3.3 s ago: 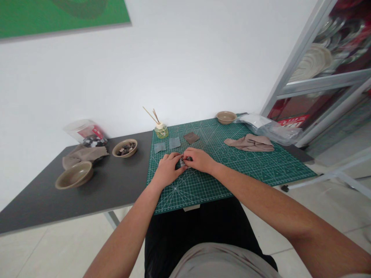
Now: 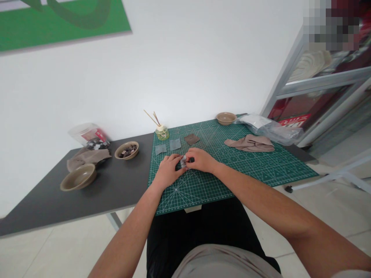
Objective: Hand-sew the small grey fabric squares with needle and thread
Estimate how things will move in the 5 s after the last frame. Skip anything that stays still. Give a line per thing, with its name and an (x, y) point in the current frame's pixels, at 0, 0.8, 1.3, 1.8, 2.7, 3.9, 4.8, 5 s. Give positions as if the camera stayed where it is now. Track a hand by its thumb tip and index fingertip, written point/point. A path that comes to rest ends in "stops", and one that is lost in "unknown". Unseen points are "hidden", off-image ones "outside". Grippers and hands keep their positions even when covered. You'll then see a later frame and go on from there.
small grey fabric square: (184, 162) (185, 162) (184, 162) (184, 162) (184, 163) (185, 160) (184, 155) (184, 154)
left hand: (186, 168)/(185, 158) (188, 168)/(185, 157) (187, 168)/(185, 157) (187, 168)/(185, 157) (187, 168)/(185, 157) (175, 159)/(172, 160) (177, 161)/(175, 162) (177, 162)/(176, 162)
right hand: (187, 164)/(189, 164) (186, 162)/(188, 163) (186, 161)/(189, 162) (186, 163)/(189, 162) (185, 162)/(187, 163) (182, 169)/(185, 156) (188, 156)/(187, 156) (188, 158)/(186, 157)

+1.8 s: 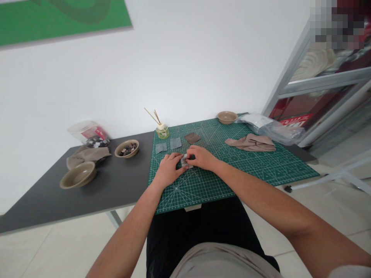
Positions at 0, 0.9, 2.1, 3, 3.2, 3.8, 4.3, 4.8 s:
small grey fabric square: (185, 161) (185, 162) (185, 159) (185, 154) (184, 153) (185, 152) (187, 150) (182, 153)
left hand: (187, 167)/(186, 156) (188, 167)/(185, 156) (175, 158)/(173, 159) (177, 160)/(176, 160) (178, 160)/(176, 161) (179, 161)/(178, 161) (179, 158)/(177, 158) (185, 157)/(182, 158)
right hand: (187, 162)/(189, 161) (186, 161)/(187, 161) (183, 167)/(185, 154) (189, 155)/(187, 155) (189, 156)/(187, 155) (189, 155)/(187, 154) (189, 152)/(186, 150) (185, 155)/(177, 151)

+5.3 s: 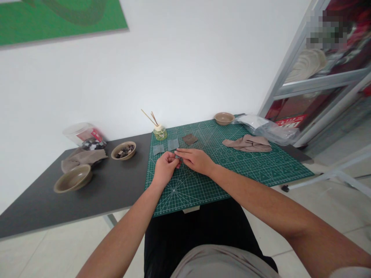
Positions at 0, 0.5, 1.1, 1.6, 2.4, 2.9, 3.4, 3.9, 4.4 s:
small grey fabric square: (178, 157) (177, 157) (177, 158) (178, 158) (179, 152) (184, 156) stops
right hand: (183, 159)/(173, 153) (182, 160)/(172, 154) (182, 160)/(171, 155) (183, 159)/(172, 155) (185, 155)/(176, 150) (182, 159)/(175, 152) (181, 155)/(182, 151) stops

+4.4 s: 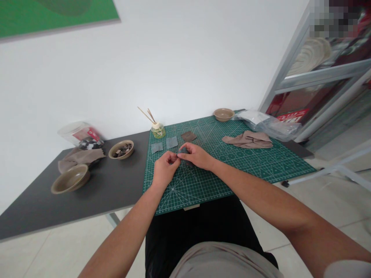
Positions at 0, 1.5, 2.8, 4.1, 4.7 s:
small grey fabric square: (183, 152) (188, 159) (190, 152) (185, 152) (184, 153)
left hand: (179, 158)/(177, 161) (179, 160)/(179, 160) (178, 155)/(174, 150) (180, 159)/(179, 162) (180, 159)/(179, 165)
right hand: (177, 155)/(180, 152) (180, 155)/(184, 155) (184, 147)/(186, 145) (178, 154)/(182, 152) (178, 154)/(182, 152)

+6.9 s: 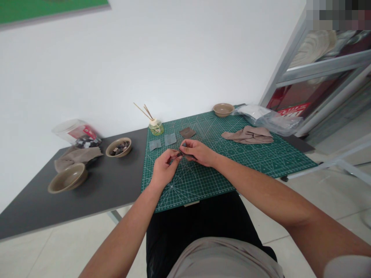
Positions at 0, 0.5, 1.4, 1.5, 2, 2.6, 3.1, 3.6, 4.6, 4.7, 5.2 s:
left hand: (180, 158)/(178, 160) (180, 156)/(178, 157) (178, 158)/(175, 162) (178, 159)/(175, 161) (179, 158)/(176, 162) (179, 158)/(176, 162) (180, 157)/(177, 160) (180, 157)/(178, 157) (178, 154)/(178, 151) stops

